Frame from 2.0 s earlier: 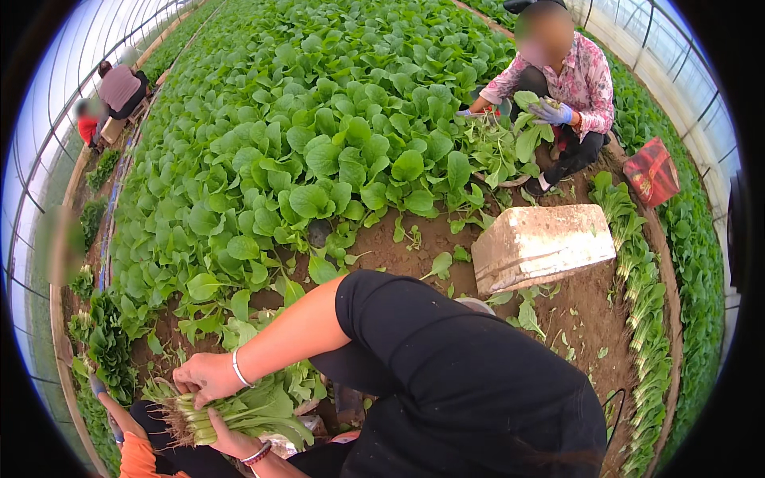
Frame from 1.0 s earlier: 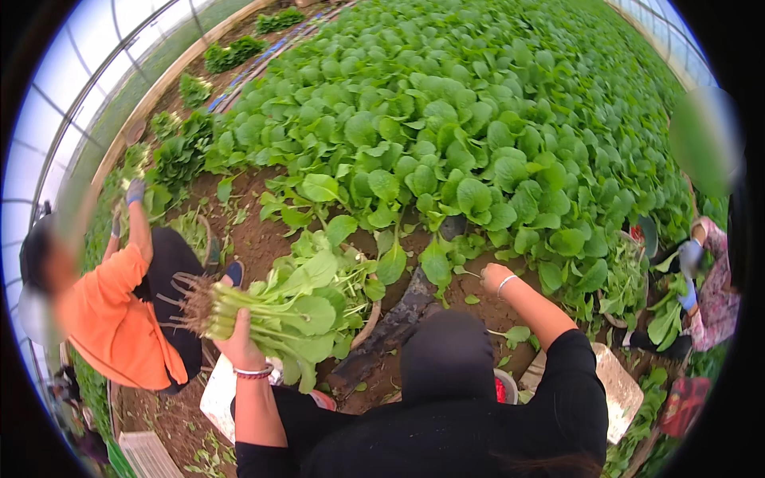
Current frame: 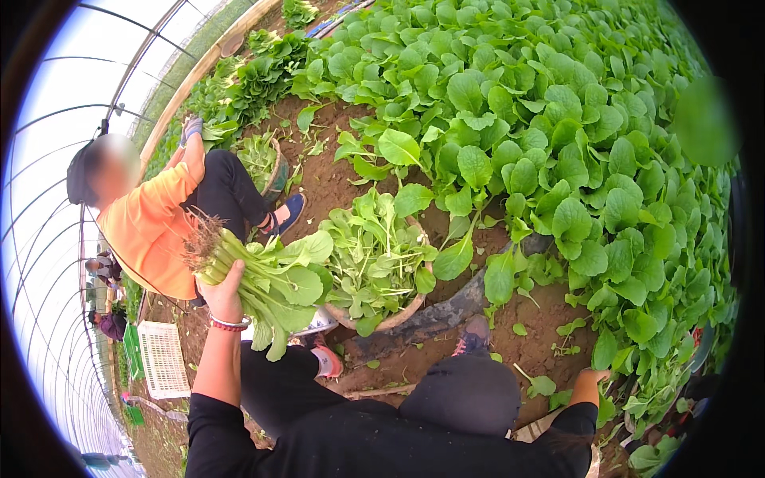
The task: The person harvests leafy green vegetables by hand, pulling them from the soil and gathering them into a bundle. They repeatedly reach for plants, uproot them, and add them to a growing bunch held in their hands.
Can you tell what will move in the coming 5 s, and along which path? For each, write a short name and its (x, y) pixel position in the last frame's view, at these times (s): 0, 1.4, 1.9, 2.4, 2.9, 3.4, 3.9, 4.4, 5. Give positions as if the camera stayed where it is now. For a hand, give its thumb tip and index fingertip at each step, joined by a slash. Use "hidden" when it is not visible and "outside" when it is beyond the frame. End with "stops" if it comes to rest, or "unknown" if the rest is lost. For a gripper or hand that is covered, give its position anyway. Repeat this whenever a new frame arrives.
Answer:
bunch of leafy greens: (261, 281) (270, 326) (274, 319) (269, 316) (263, 314) (246, 302) (249, 288) (251, 306) (254, 328)
single leafy green plant: hidden (253, 243) (289, 230) (282, 226) (284, 225) (269, 204) hidden hidden hidden
left hand: (238, 266)/(221, 250) (277, 313)/(279, 274) (285, 301)/(287, 262) (279, 296)/(276, 262) (272, 297)/(271, 262) (243, 283)/(239, 250) (238, 253)/(229, 235) (252, 303)/(250, 262) (261, 311)/(257, 279)
right hand: (590, 374)/(596, 372) (255, 215)/(250, 225) (312, 160)/(306, 176) (323, 235)/(328, 208) (325, 227)/(304, 197) (275, 177)/(270, 164) (239, 278)/(235, 219) (255, 315)/(233, 232) (258, 331)/(233, 254)

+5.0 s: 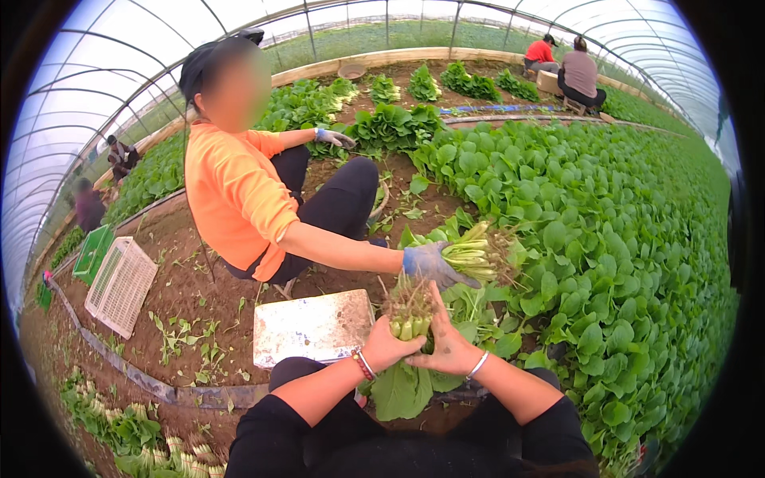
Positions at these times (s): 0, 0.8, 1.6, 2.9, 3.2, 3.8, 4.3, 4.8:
bunch of leafy greens: (406, 353) (363, 249) (454, 318) (423, 347) stops
small bunch of leafy greens: (464, 255) (472, 278) hidden hidden hidden hidden hidden hidden
left hand: (423, 340)/(420, 313) (407, 272)/(422, 227) (445, 291)/(446, 268) (428, 321)/(416, 290) (435, 329)/(417, 291) (427, 331)/(421, 295) (425, 327)/(412, 294) (429, 340)/(420, 291)
right hand: (409, 357)/(432, 286) (462, 274)/(451, 252) (453, 313)/(465, 253) (436, 313)/(439, 284) (426, 317)/(442, 283) (428, 333)/(441, 287) (411, 350)/(425, 287) (423, 343)/(437, 287)

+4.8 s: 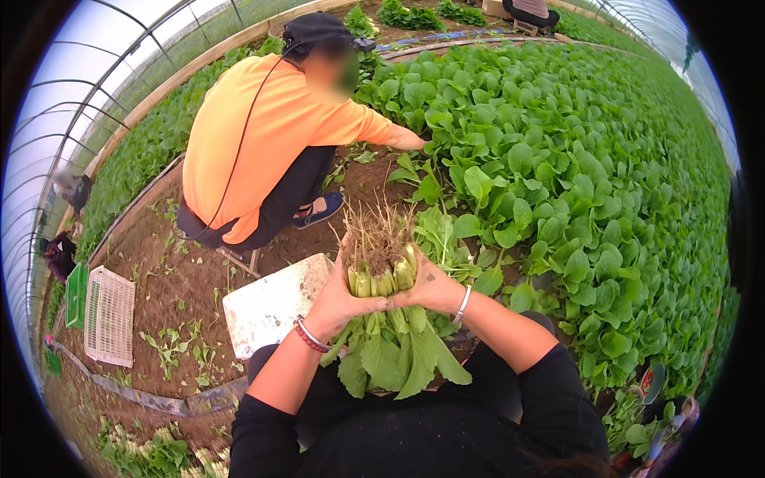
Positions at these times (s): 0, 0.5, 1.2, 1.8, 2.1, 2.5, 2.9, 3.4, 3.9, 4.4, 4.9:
bunch of leafy greens: (388, 313) (393, 318) (243, 288) (286, 291) (281, 296) (286, 280) (280, 282) (286, 275) (286, 278) (281, 278) (274, 286)
gray bowl of red rubber bands: hidden hidden hidden hidden hidden hidden (491, 423) (489, 419) (539, 355) stops
left hand: (391, 307)/(375, 249) (402, 313)/(381, 262) (301, 294)/(291, 254) (340, 292)/(332, 259) (337, 297)/(329, 264) (338, 288)/(333, 253) (324, 291)/(319, 248) (319, 289)/(317, 244) (317, 291)/(315, 247) (326, 294)/(320, 251) (332, 293)/(323, 253)
right hand: (387, 309)/(396, 239) (396, 316)/(387, 248) (294, 296)/(288, 252) (351, 295)/(344, 290) (365, 255)/(347, 256) (447, 221)/(455, 208) (521, 376)/(527, 367) (505, 402)/(504, 401) (543, 349)/(543, 345) (526, 366)/(526, 367) (533, 366)/(530, 367)

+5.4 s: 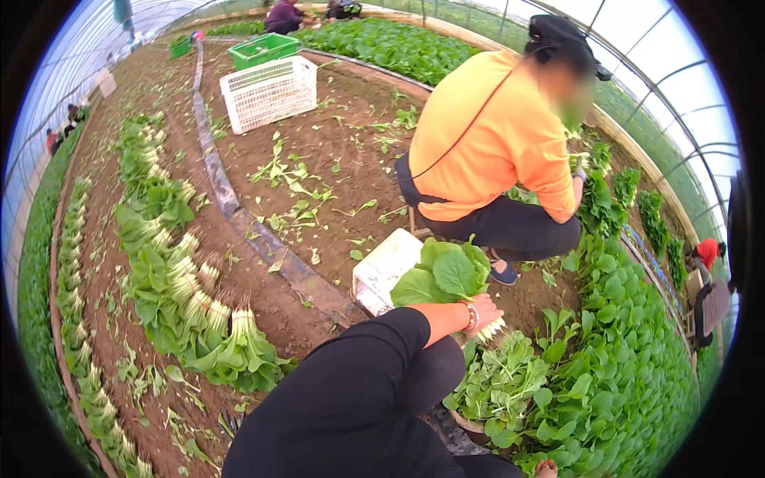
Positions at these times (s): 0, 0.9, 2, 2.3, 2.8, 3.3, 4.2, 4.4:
red rubber band: hidden hidden (502, 317) (489, 310) hidden hidden (489, 333) (489, 331)
left hand: (470, 336)/(500, 313) (498, 323)/(503, 316) (484, 333)/(501, 324) (464, 336)/(488, 317) stops
right hand: (543, 466)/(547, 461) (513, 314)/(515, 308) (512, 324)/(509, 317) (487, 308)/(491, 304) (481, 319)/(476, 315) (486, 339)/(461, 335) (499, 350)/(495, 337) (499, 350)/(493, 337)

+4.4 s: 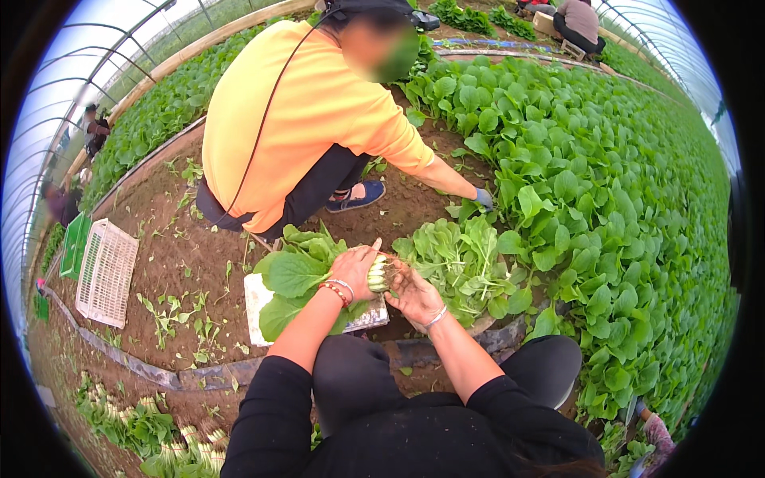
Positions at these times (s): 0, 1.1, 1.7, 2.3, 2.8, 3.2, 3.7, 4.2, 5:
bunch of leafy greens: (317, 275) (318, 281) (316, 278) (317, 273) (265, 282) (195, 358) (175, 463) outside hidden
red rubber band: (388, 268) (371, 263) (371, 264) (373, 268) (235, 251) (149, 350) outside (245, 466) hidden
left hand: (377, 291)/(377, 239) (382, 290)/(376, 260) (389, 286)/(373, 247) (374, 289)/(373, 241) (249, 267)/(203, 245) (159, 359)/(137, 354) outside/(145, 474) (259, 468)/(231, 470) (304, 362)/(300, 356)
right hand: (414, 271)/(398, 267) (380, 220)/(367, 239) (373, 229)/(368, 246) (479, 270)/(478, 247) (515, 287)/(517, 271) (509, 280)/(507, 266) (509, 278)/(505, 266) (517, 282)/(514, 272) (600, 312)/(601, 306)

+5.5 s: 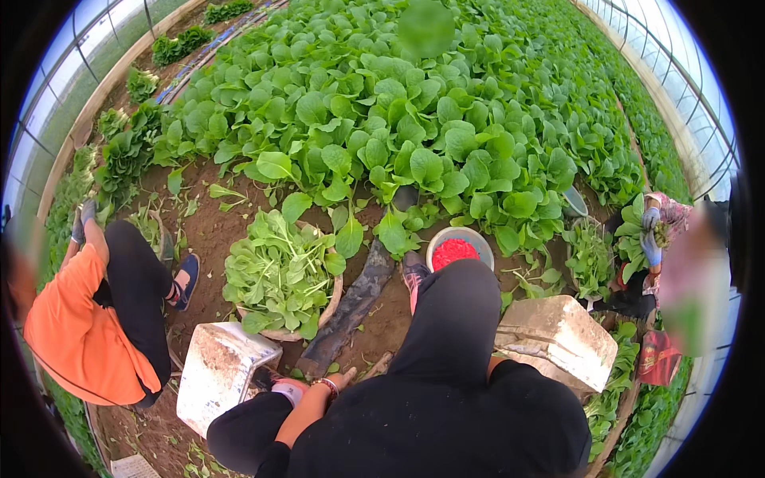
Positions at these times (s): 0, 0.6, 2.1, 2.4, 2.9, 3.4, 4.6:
small wooden stool: (375, 372) (377, 360) hidden hidden (376, 314) stops
left hand: (357, 367)/(353, 384) (378, 364)/(387, 391) (282, 256)/(273, 235) (294, 294)/(280, 260) (306, 310)/(292, 268) (306, 310)/(290, 273) (314, 316)/(299, 272)
right hand: (438, 338)/(435, 340) (432, 345)/(428, 350) (427, 225)/(424, 227) (419, 224)/(422, 220) (441, 231)/(450, 224) (431, 225)/(438, 212) (341, 253)/(324, 245)

